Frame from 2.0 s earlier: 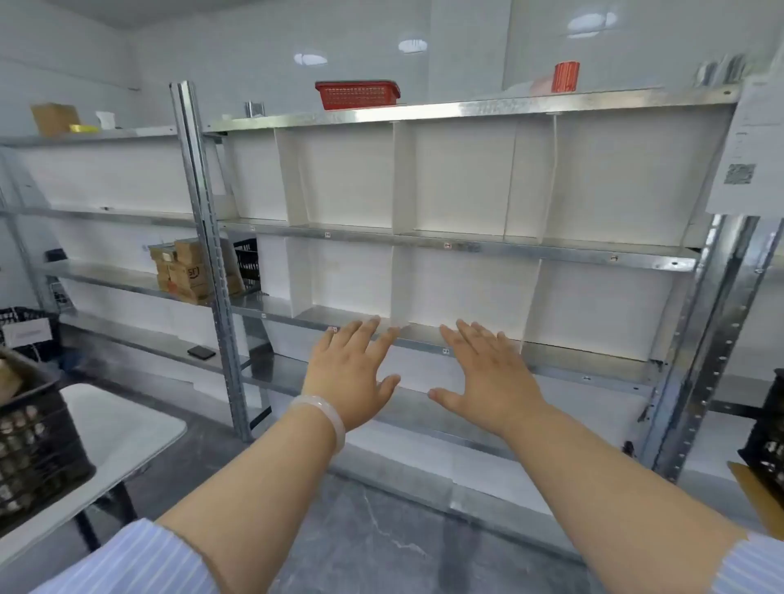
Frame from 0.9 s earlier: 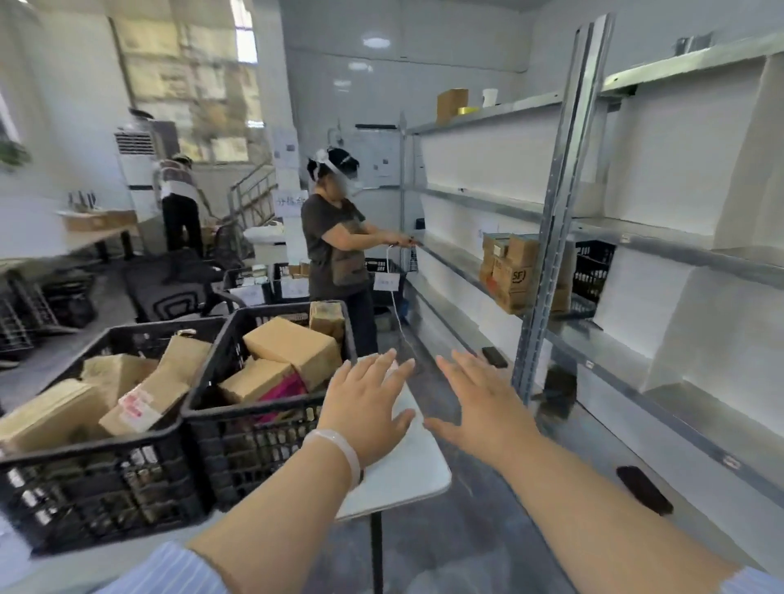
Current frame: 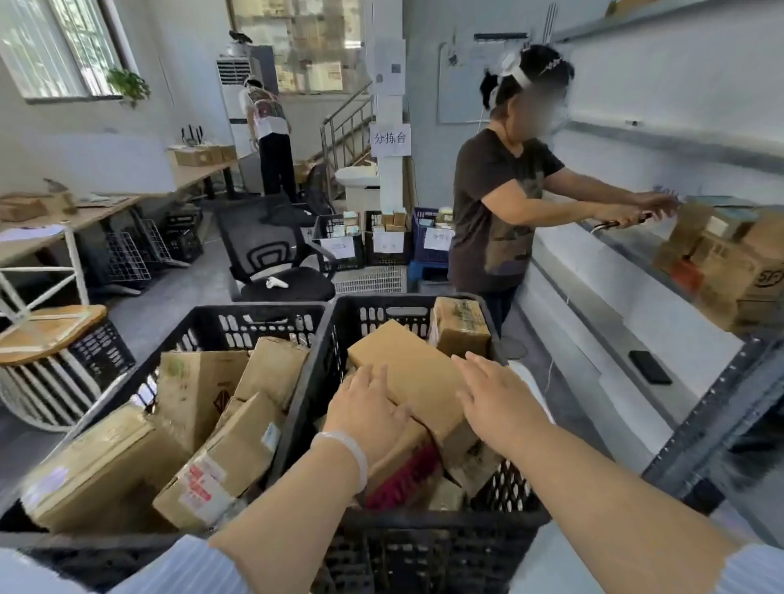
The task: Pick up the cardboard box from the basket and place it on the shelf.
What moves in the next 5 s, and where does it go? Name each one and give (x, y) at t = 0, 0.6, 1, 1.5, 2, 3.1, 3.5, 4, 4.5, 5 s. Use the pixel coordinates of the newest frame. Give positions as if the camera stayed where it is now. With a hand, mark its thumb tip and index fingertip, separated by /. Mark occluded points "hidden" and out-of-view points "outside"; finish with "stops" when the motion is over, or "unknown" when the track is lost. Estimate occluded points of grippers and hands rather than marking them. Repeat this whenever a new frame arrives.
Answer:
long cardboard box marked 7022: (414, 382) (406, 345) (401, 293) (402, 291) (409, 293) (414, 321) (434, 323) (486, 310) (651, 319) outside
left hand: (409, 397)/(382, 357) (416, 354)/(373, 324) (417, 300)/(365, 272) (388, 298)/(391, 293) (397, 304)/(377, 287) (385, 301)/(353, 271) (426, 324)/(418, 281) (478, 306)/(461, 273) (632, 314)/(610, 267) outside
right hand: (460, 386)/(454, 351) (442, 347)/(438, 339) (428, 294)/(434, 287) (429, 297)/(432, 293) (432, 308)/(449, 276) (452, 310)/(471, 276) (482, 282)/(496, 247) (498, 306)/(528, 260) (678, 317)/(730, 282) outside

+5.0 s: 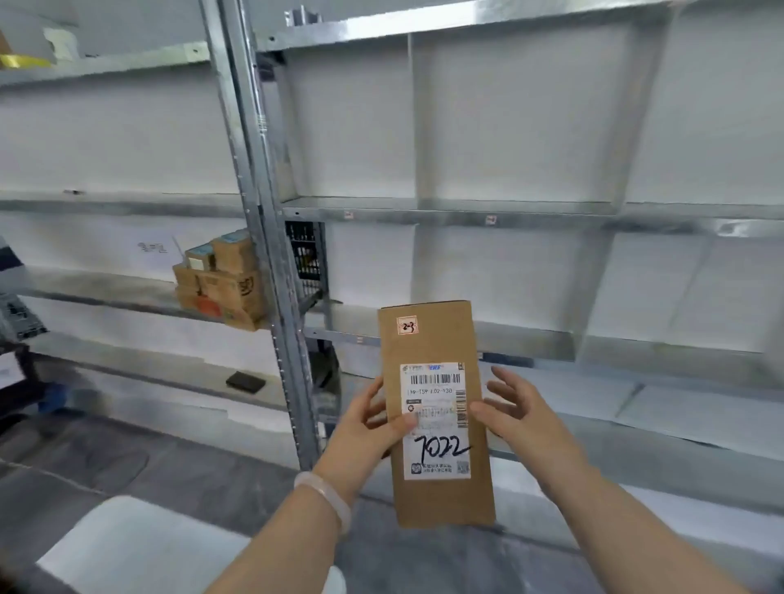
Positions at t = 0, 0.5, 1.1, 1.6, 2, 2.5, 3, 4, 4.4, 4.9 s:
long cardboard box marked 7022: (436, 414) (691, 382) (683, 337) (649, 314) (645, 313) (641, 315) (639, 314) (643, 312) (643, 312) hidden
left hand: (418, 421)/(394, 379) (673, 386)/(636, 346) (676, 344)/(643, 312) (639, 322)/(618, 297) (639, 323)/(623, 299) (631, 335)/(614, 315) (627, 334)/(618, 317) (631, 334)/(609, 311) (578, 367)/(545, 346) (384, 587)/(321, 552)
right hand: (465, 404)/(488, 363) (733, 386)/(747, 347) (709, 342)/(722, 320) (670, 318)/(686, 307) (664, 322)/(675, 310) (661, 326)/(665, 315) (661, 328)/(666, 315) (661, 335)/(654, 306) (589, 374)/(565, 331) (420, 587)/(364, 502)

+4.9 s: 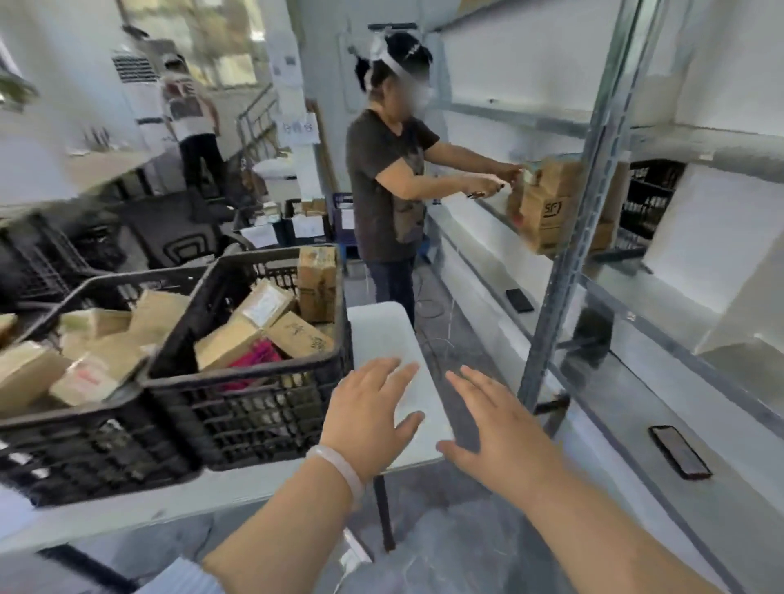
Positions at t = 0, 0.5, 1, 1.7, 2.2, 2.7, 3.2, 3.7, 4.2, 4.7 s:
cardboard box with pink tape: (233, 350) (233, 350) (242, 349) (248, 322) (249, 280) (255, 265) (262, 269) (261, 285) (267, 305) (265, 304)
left hand: (421, 415)/(411, 365) (285, 355)/(272, 322) (227, 331)/(214, 317) (227, 298)/(220, 291) (237, 259)/(213, 251) (239, 254)/(226, 248) (231, 263)/(220, 260) (211, 268)/(200, 273) (224, 287)/(222, 279) (230, 283)/(240, 278)
right hand: (435, 436)/(449, 363) (294, 353)/(296, 306) (247, 322)/(254, 303) (260, 290)/(251, 281) (248, 267)/(253, 245) (262, 257)/(247, 238) (260, 259)/(293, 247) (263, 272)/(296, 258) (283, 279)/(285, 257) (280, 265)/(302, 241)

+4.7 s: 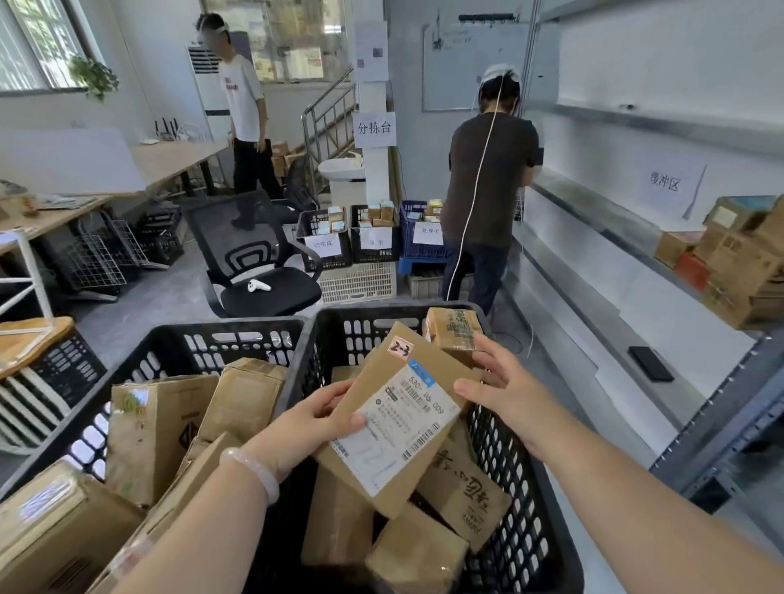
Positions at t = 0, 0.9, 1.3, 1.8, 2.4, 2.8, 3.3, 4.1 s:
left hand: (374, 424)/(366, 384) outside unknown
right hand: (448, 386)/(467, 331) outside unknown

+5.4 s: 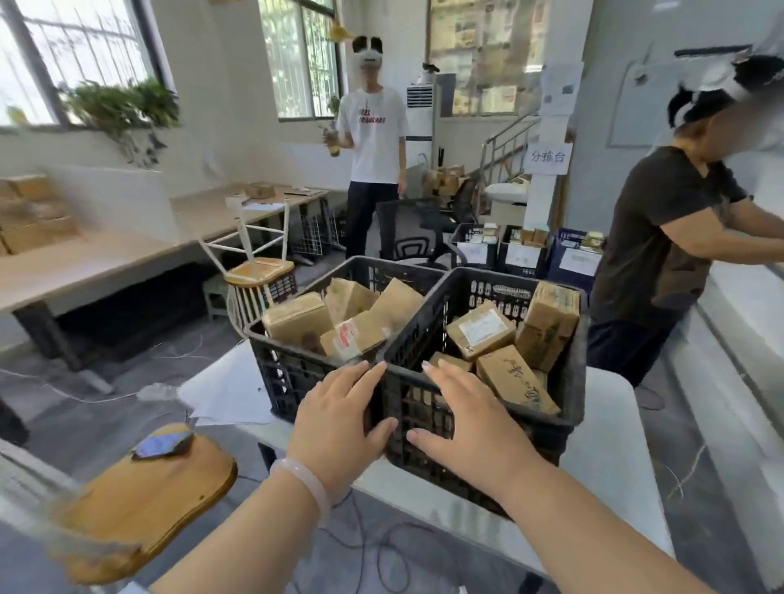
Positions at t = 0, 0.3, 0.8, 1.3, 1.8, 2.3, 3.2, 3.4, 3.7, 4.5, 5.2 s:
cardboard box with recycling logo and 1-4 sticker: (298, 322) (298, 322) (298, 322) (305, 321) (322, 266) (347, 245) (373, 254) (362, 277) (349, 278) (469, 273) hidden
left hand: (395, 417)/(382, 360) (354, 359)/(341, 317) (295, 322)/(285, 302) (288, 317)/(281, 307) (294, 257)/(287, 238) (322, 246)/(324, 237) (346, 254)/(328, 249) (343, 258)/(340, 237) (339, 256)/(351, 247) (438, 261)/(456, 240) outside
right hand: (406, 427)/(421, 355) (377, 347)/(387, 299) (319, 308)/(327, 279) (310, 304)/(331, 297) (323, 264)/(349, 254) (351, 255)/(367, 240) (384, 258)/(416, 249) (386, 264)/(396, 247) (379, 252)/(381, 241) (481, 266)/(505, 256) unknown

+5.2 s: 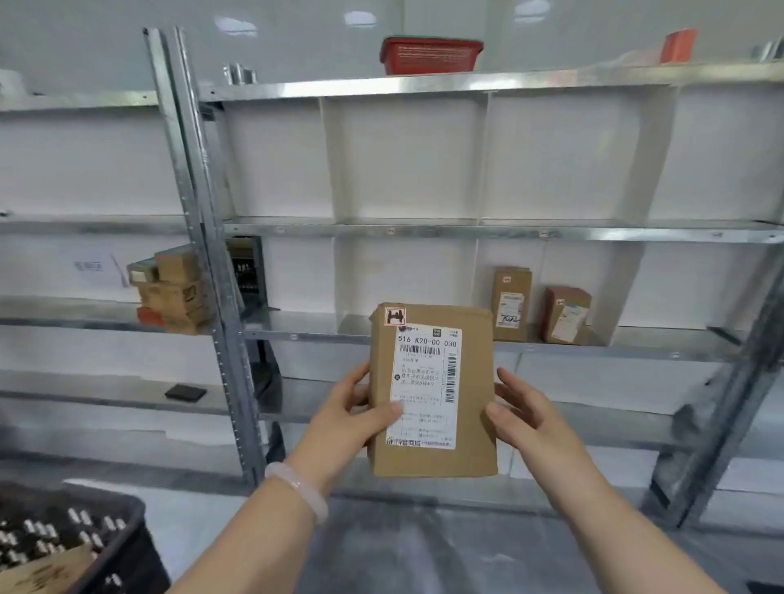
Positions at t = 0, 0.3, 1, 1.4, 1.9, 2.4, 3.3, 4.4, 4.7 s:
cardboard box with recycling logo and 1-4 sticker: (432, 389) (632, 335) (746, 270) (722, 226) (724, 195) (696, 196) (684, 197) hidden hidden
left hand: (405, 407)/(379, 362) (604, 344)/(567, 304) (719, 277)/(698, 247) (699, 233)/(682, 209) (711, 202)/(686, 182) (686, 204)/(668, 186) (680, 212)/(667, 191) (564, 308)/(532, 291) (529, 377)/(488, 364)
right hand: (486, 405)/(497, 369) (694, 360)/(705, 328) (778, 293)/outside (750, 252)/(772, 232) (754, 213)/(763, 200) (751, 201)/(751, 190) (725, 218)/(728, 201) (589, 312)/(564, 278) (554, 377)/(516, 333)

